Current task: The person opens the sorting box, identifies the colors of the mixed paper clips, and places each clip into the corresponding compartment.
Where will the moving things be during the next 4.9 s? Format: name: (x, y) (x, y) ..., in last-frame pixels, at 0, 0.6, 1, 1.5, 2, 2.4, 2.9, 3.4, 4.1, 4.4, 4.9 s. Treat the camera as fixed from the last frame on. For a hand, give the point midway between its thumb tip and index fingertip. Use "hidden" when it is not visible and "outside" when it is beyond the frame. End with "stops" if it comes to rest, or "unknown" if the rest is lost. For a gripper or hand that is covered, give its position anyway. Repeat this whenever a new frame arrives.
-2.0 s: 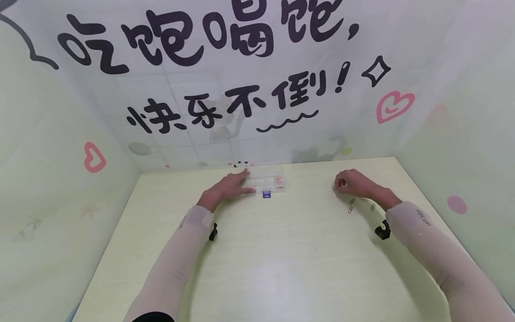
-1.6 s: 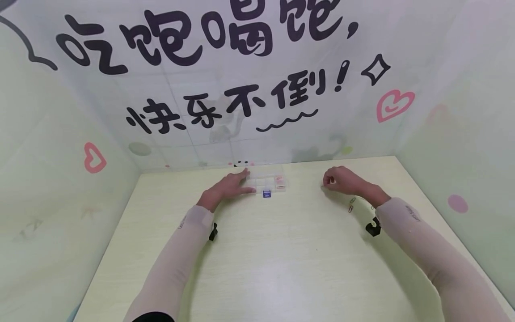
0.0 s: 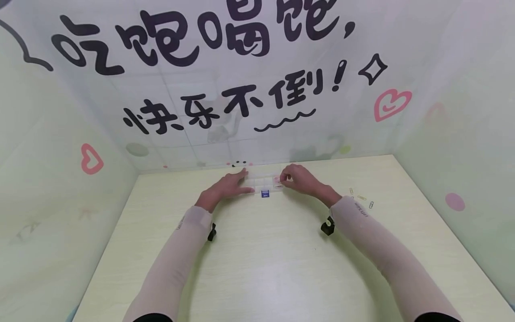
red paper clip: (348, 208) (348, 208) (348, 208) (348, 208) (348, 208) (348, 208) (348, 208) (348, 208) (347, 209) (344, 208) (333, 204)
right hand: (275, 183) (274, 183) (282, 184) (298, 187) (314, 193) (324, 197) (337, 204) (341, 209) (341, 211) (339, 209) (328, 203)

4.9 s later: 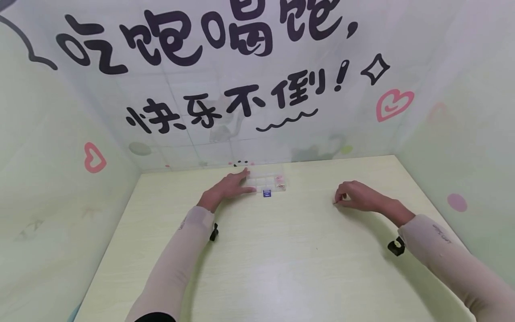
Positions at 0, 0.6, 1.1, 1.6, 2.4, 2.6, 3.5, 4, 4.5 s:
red paper clip: (335, 204) (316, 194) (302, 186) (289, 181) (279, 182) stops
right hand: (329, 203) (310, 194) (296, 187) (283, 181) (273, 182) (273, 181) (300, 185) (317, 187) (331, 193)

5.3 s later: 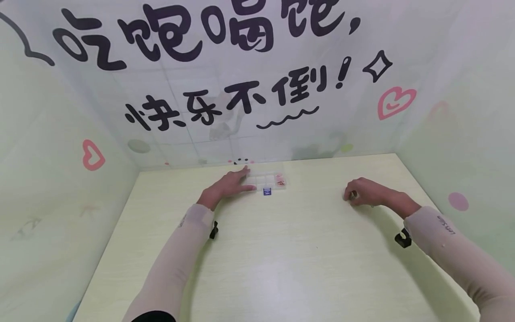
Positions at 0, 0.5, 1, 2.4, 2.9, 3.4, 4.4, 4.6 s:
yellow paper clip: (347, 200) (347, 201) (345, 200) (297, 179) (283, 175) (273, 174) (273, 176) (271, 179)
right hand: (341, 202) (342, 204) (340, 203) (292, 181) (277, 176) (268, 173) (267, 173) (273, 173)

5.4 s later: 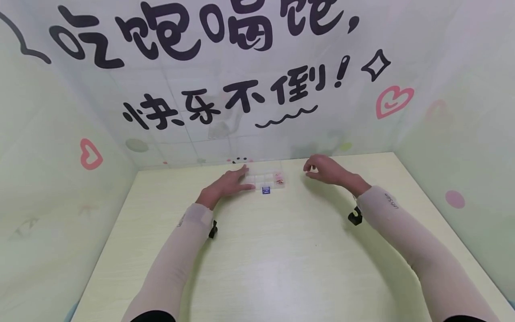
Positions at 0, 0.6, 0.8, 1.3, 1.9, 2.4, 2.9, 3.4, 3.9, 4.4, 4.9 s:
yellow paper clip: (351, 188) (351, 188) (351, 188) (351, 188) (351, 188) (351, 188) (350, 188) (347, 185) (333, 181) (314, 177) (296, 172)
right hand: (298, 173) (319, 178) (326, 179) (339, 183) (343, 186) (343, 188) (344, 189) (340, 186) (327, 181) (308, 178) (291, 173)

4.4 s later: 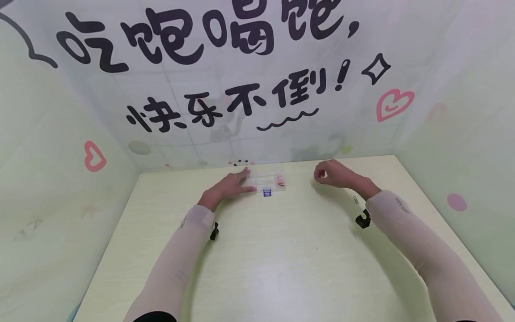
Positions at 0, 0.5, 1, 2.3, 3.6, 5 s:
yellow paper clip: (315, 179) (297, 174) (282, 172) (272, 177) stops
right hand: (309, 180) (292, 175) (277, 172) (267, 175) (302, 180) (347, 191)

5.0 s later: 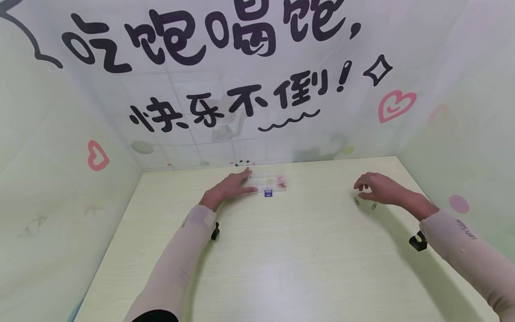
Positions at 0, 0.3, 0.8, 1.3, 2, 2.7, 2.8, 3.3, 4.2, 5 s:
yellow paper clip: (365, 199) (365, 199) (365, 199) (365, 199) (364, 198) (364, 199) (363, 198) (359, 193) (329, 183) (307, 179)
right hand: (348, 192) (354, 196) (357, 199) (357, 199) (357, 200) (357, 201) (356, 201) (353, 196) (324, 185) (303, 180)

